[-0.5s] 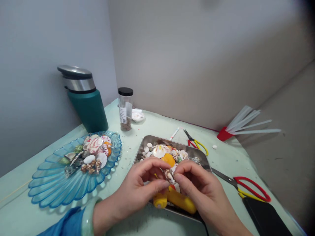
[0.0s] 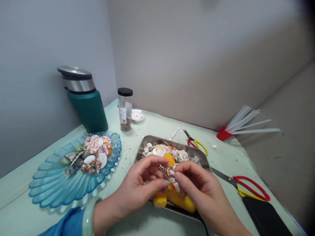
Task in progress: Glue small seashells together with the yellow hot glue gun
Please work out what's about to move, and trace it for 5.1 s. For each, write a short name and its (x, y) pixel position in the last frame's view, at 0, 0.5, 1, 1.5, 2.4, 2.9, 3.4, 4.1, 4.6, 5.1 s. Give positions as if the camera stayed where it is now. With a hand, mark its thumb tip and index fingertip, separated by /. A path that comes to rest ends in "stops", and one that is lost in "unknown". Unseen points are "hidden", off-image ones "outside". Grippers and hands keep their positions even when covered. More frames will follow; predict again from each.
small speckled seashell cluster: (170, 173) (172, 173) (172, 169) (172, 169) (170, 176) (168, 175) (167, 174) (169, 173) (169, 175) (170, 181)
left hand: (168, 182)/(169, 165) (171, 181)/(174, 162) (170, 173)/(177, 163) (167, 169)/(171, 170) (174, 176)/(174, 168) (175, 177)/(174, 172) (177, 177)/(173, 170) (172, 175)/(172, 169) (169, 178)/(174, 170) (168, 183)/(180, 176)
right hand: (176, 174)/(175, 179) (177, 170)/(176, 177) (182, 172)/(180, 168) (178, 174)/(175, 170) (179, 177)/(175, 177) (179, 181)/(171, 179) (179, 182)/(171, 180) (175, 179)/(172, 174) (177, 177)/(175, 177) (179, 180)/(175, 181)

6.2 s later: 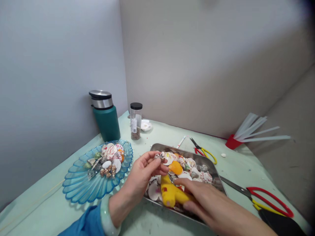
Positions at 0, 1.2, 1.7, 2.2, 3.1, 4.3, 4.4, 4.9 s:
small speckled seashell cluster: (161, 158) (162, 162) (162, 164) stops
yellow hot glue gun: (172, 191) (195, 176) (195, 178) (192, 183) (196, 184) (195, 184) (195, 183) (199, 182)
left hand: (163, 158)/(162, 155) (166, 162)/(164, 157) (165, 165)/(163, 161) (165, 167)/(163, 162) (166, 169)/(165, 165) (168, 169)/(165, 164) (168, 169)/(164, 164) (166, 167)/(164, 162)
right hand: (188, 203)/(176, 185) (193, 196)/(179, 178) (192, 198)/(191, 197) (191, 198)/(194, 203) (195, 201)/(199, 206) (194, 201)/(198, 205) (194, 200)/(199, 205) (194, 198)/(201, 204)

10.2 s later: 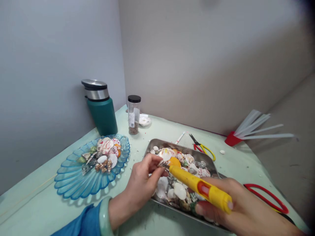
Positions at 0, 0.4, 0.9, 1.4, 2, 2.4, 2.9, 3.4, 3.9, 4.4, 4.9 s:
small speckled seashell cluster: (164, 165) (164, 165) (164, 164) (164, 164) (164, 162) (164, 164) (161, 160) (168, 168) (172, 175) (172, 176) (171, 174)
yellow hot glue gun: (199, 185) (198, 186) (200, 185) (200, 185) (206, 184) (201, 184) (185, 180) (177, 193) stops
left hand: (164, 168)/(164, 165) (164, 169)/(165, 164) (166, 167)/(163, 163) (167, 168)/(164, 164) (167, 166)/(161, 160) (168, 166)/(162, 162) (164, 160)/(158, 157) (172, 170)/(165, 166) (174, 179)/(171, 173) (174, 181)/(172, 175) (174, 177)/(171, 171)
right hand: (196, 202)/(199, 209) (195, 201)/(199, 211) (197, 200)/(202, 208) (198, 200)/(202, 207) (199, 196)/(211, 207) (198, 200)/(209, 210) (198, 190)/(189, 180) (188, 180)/(185, 178) (181, 183)/(176, 183) (181, 182)/(176, 183) (184, 181)/(176, 178)

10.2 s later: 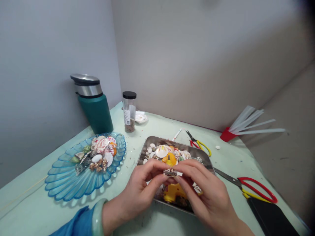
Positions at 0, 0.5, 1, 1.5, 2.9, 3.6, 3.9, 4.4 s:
left hand: (166, 175)/(172, 171) (167, 176)/(171, 170) (167, 176)/(169, 163) (174, 188)/(172, 167) (169, 172)/(166, 172) (167, 167)/(164, 169) stops
right hand: (181, 178)/(171, 171) (181, 178)/(173, 170) (180, 173)/(178, 178) (179, 171)/(179, 178) (181, 169)/(175, 170) (181, 166)/(180, 179) (179, 170)/(179, 177) (178, 171)/(177, 175)

